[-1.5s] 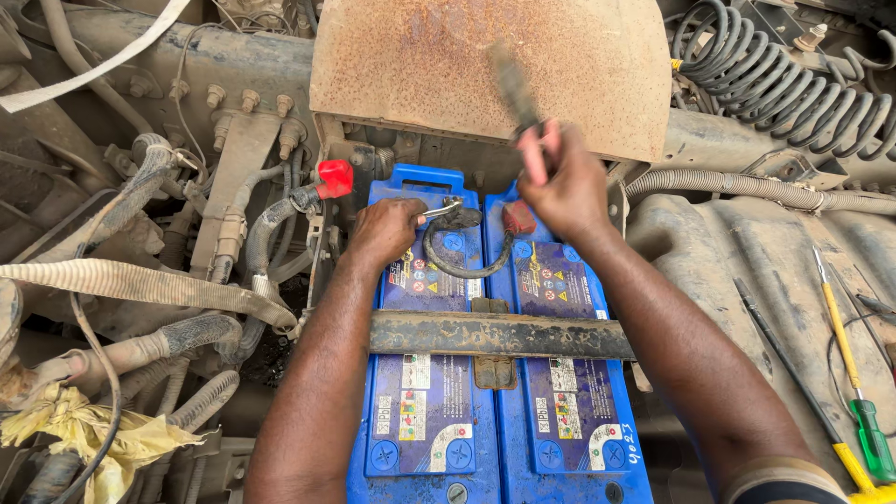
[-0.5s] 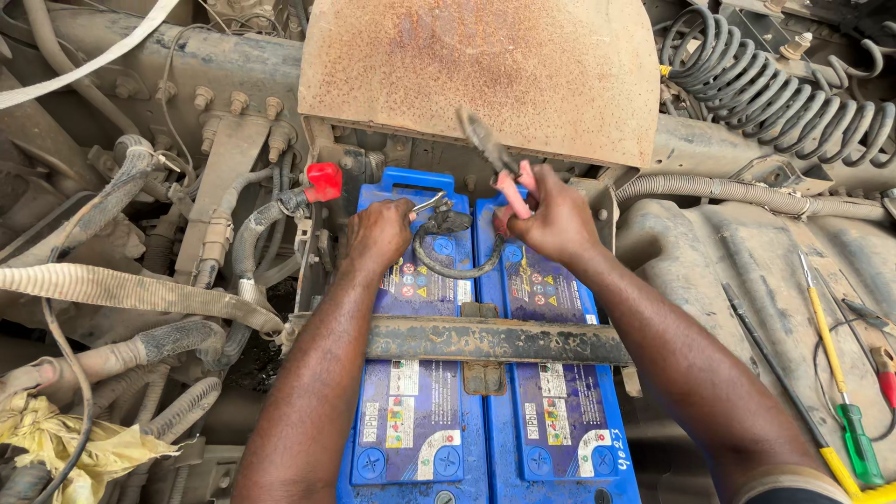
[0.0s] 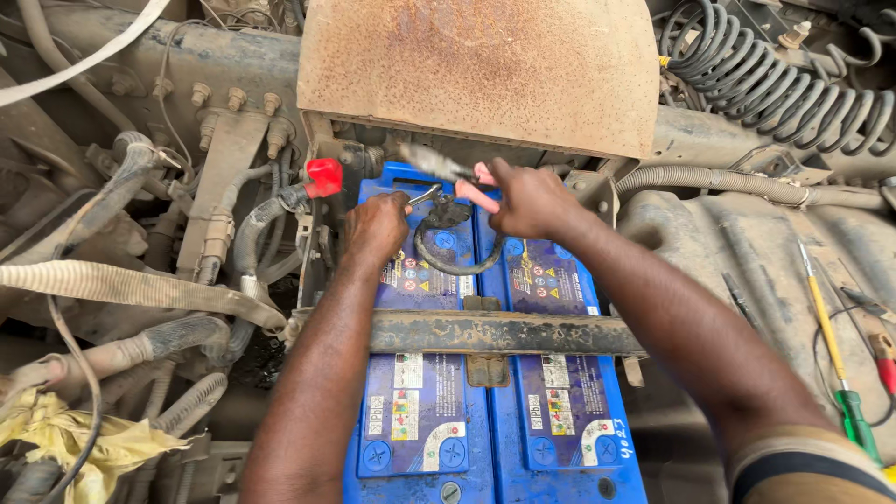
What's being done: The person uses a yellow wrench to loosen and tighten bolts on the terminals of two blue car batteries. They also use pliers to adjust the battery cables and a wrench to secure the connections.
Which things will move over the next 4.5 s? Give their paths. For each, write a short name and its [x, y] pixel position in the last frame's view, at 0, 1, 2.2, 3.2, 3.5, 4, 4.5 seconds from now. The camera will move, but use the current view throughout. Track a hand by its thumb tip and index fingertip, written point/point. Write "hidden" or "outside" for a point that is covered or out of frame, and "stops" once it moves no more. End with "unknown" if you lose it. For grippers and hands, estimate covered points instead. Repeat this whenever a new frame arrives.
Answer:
pink-handled pliers: [455, 174] [485, 215] [772, 349] stops
small silver wrench: [420, 197] [427, 213] [399, 195] [417, 204] [409, 195] [396, 182] [421, 174]
left hand: [404, 206]/[406, 202] [412, 217]/[416, 215] [394, 196]/[387, 186] [411, 195]/[411, 186] [414, 194]/[401, 192] [405, 184]/[379, 166] [426, 178]/[429, 174]
right hand: [495, 222]/[497, 182] [507, 217]/[510, 184] [416, 252]/[425, 219] [396, 299]/[407, 230] [398, 296]/[404, 239] [395, 290]/[406, 220] [397, 288]/[408, 223]

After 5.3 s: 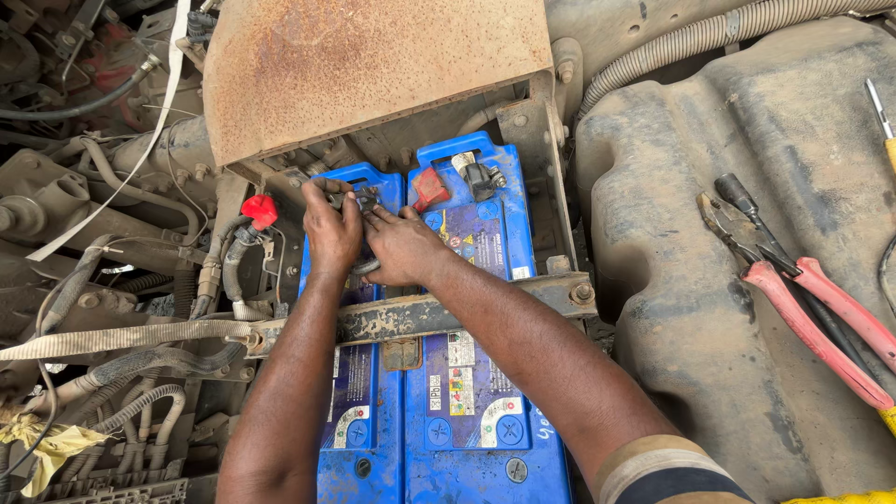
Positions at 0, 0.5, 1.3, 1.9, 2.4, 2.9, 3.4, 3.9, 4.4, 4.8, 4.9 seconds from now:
small silver wrench: [333, 196] [344, 203] [349, 177] [353, 199] [349, 183] [346, 167] [334, 173] [331, 177] [328, 179] [329, 180] [334, 191]
black battery terminal clamp: [479, 181] [479, 181] [479, 181] [479, 181] [479, 181] [466, 173] [454, 167] [443, 174] stops
left hand: [347, 189]/[329, 183] [354, 197]/[344, 192] [355, 162]/[337, 151] [363, 195]/[351, 191] [380, 219]/[370, 209] [361, 162]/[340, 149] [347, 164]/[327, 154] [385, 214]/[379, 209] [325, 161]/[309, 154] [323, 167]/[310, 162] [346, 186]/[332, 179]
right hand: [370, 283]/[368, 219] [369, 284]/[369, 220] [372, 282]/[367, 222] [373, 283]/[369, 221] [362, 279]/[372, 246] [463, 178]/[495, 169] [458, 196]/[457, 144] [460, 188]/[457, 160] [455, 186]/[460, 163] stops

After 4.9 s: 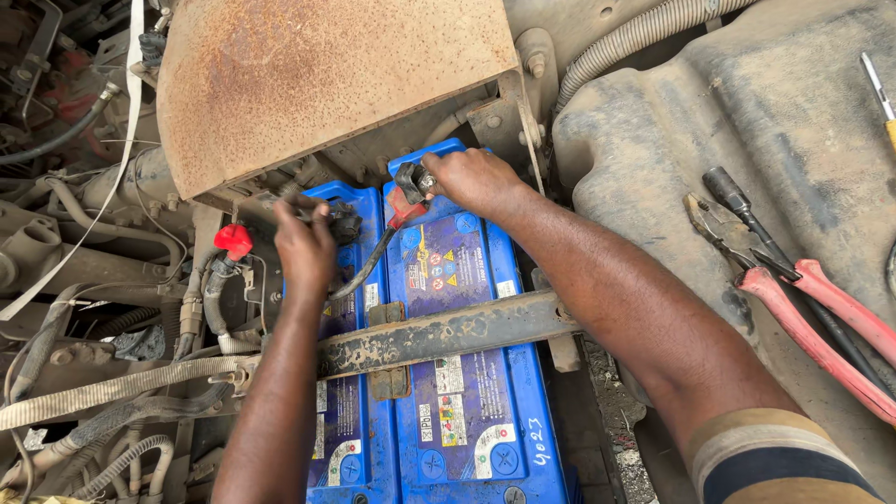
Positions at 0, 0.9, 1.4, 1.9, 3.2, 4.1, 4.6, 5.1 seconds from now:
small silver wrench: [308, 210] [305, 190] [336, 218] [327, 209] [345, 215] [330, 203] [334, 208] [338, 213]
left hand: [321, 203]/[305, 198] [304, 172]/[288, 167] [348, 218]/[334, 212] [338, 199]/[321, 197] [353, 225]/[343, 222] [320, 207]/[302, 208] [314, 213]/[306, 216] [348, 251]/[336, 241]

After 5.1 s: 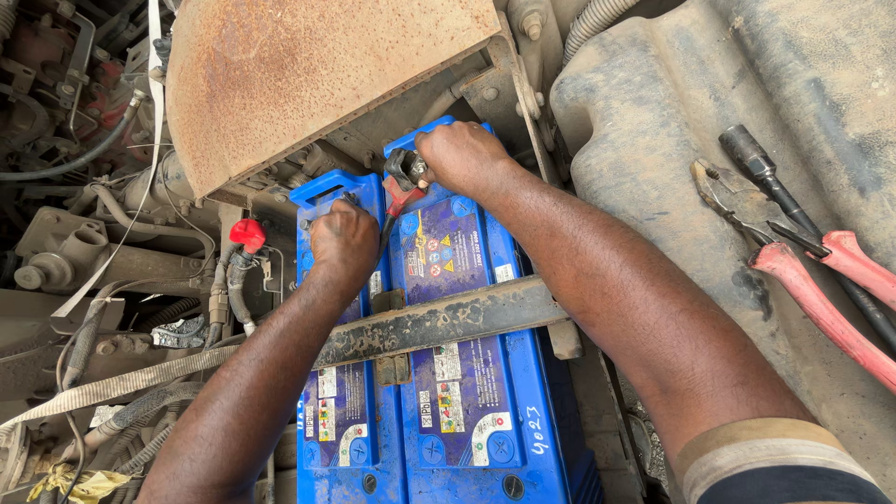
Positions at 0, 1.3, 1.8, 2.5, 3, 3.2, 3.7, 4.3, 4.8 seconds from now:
small silver wrench: [349, 200] hidden [339, 188] [344, 195] [340, 203] [338, 206] [339, 202] stops
left hand: [362, 237]/[349, 228] [350, 213]/[344, 217] [333, 189]/[322, 180] [357, 229]/[345, 227] [349, 234]/[336, 228] [349, 237]/[340, 235] [351, 242]/[336, 233] [296, 202]/[306, 200] [324, 210]/[315, 216]

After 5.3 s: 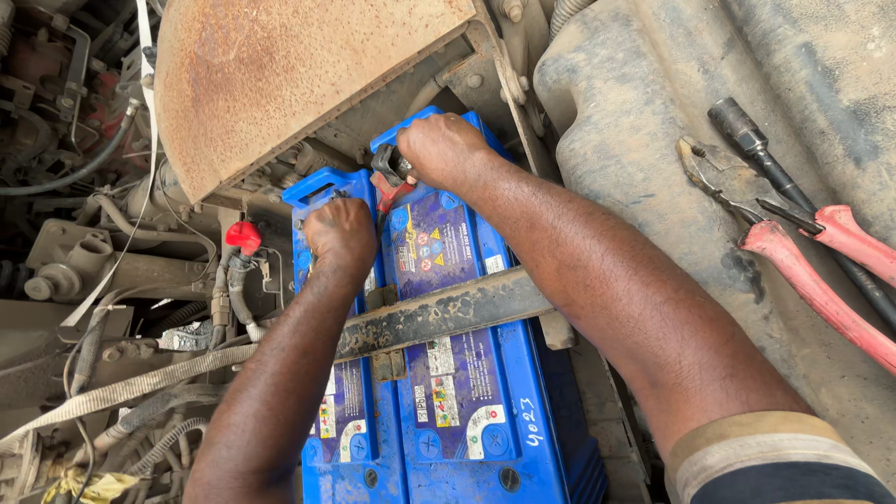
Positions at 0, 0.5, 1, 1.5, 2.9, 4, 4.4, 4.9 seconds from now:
small silver wrench: [337, 196] [331, 184] [324, 172] [339, 197] hidden hidden hidden [345, 164]
black battery terminal clamp: [391, 162] [391, 164] [397, 161] [394, 161] [382, 166] [388, 162] [394, 162] [407, 153]
left hand: [352, 230]/[352, 228] [308, 207]/[295, 207] [323, 185]/[309, 174] [335, 223]/[328, 214] [336, 222]/[329, 227] [312, 206]/[304, 204] [312, 189]/[305, 192] [335, 166]/[313, 181]
right hand: [418, 175]/[425, 157] [422, 177]/[429, 163] [427, 167]/[431, 155] [423, 165]/[427, 154] [415, 175]/[418, 167] [430, 164]/[427, 159] [428, 163]/[429, 152] [425, 167]/[429, 136]

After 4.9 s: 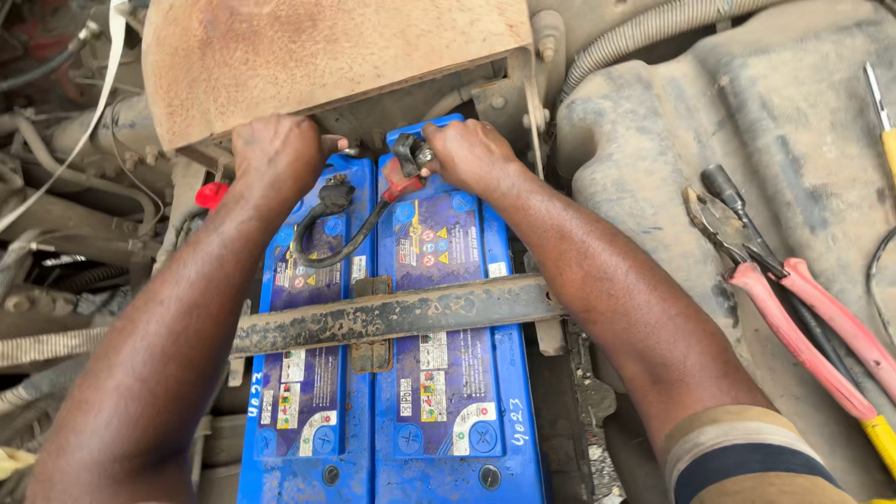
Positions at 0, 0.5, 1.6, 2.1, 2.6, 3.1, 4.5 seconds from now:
small silver wrench: [343, 148] [388, 152] [408, 132] [386, 126] [394, 151] [406, 156] hidden
black battery terminal clamp: [412, 153] [436, 146] [448, 144] [445, 142] [444, 136] [439, 155] hidden
left hand: [333, 148]/[305, 157] [402, 161]/[390, 161] [429, 140]/[416, 163] [412, 144]/[398, 155] [421, 170]/[409, 158] [430, 172]/[430, 168] [440, 141]/[433, 131]
right hand: [426, 170]/[436, 141] [434, 165]/[443, 131] [443, 165]/[451, 130] [438, 159]/[450, 129] [437, 154]/[448, 123] [456, 185]/[425, 152] [451, 186]/[429, 156]

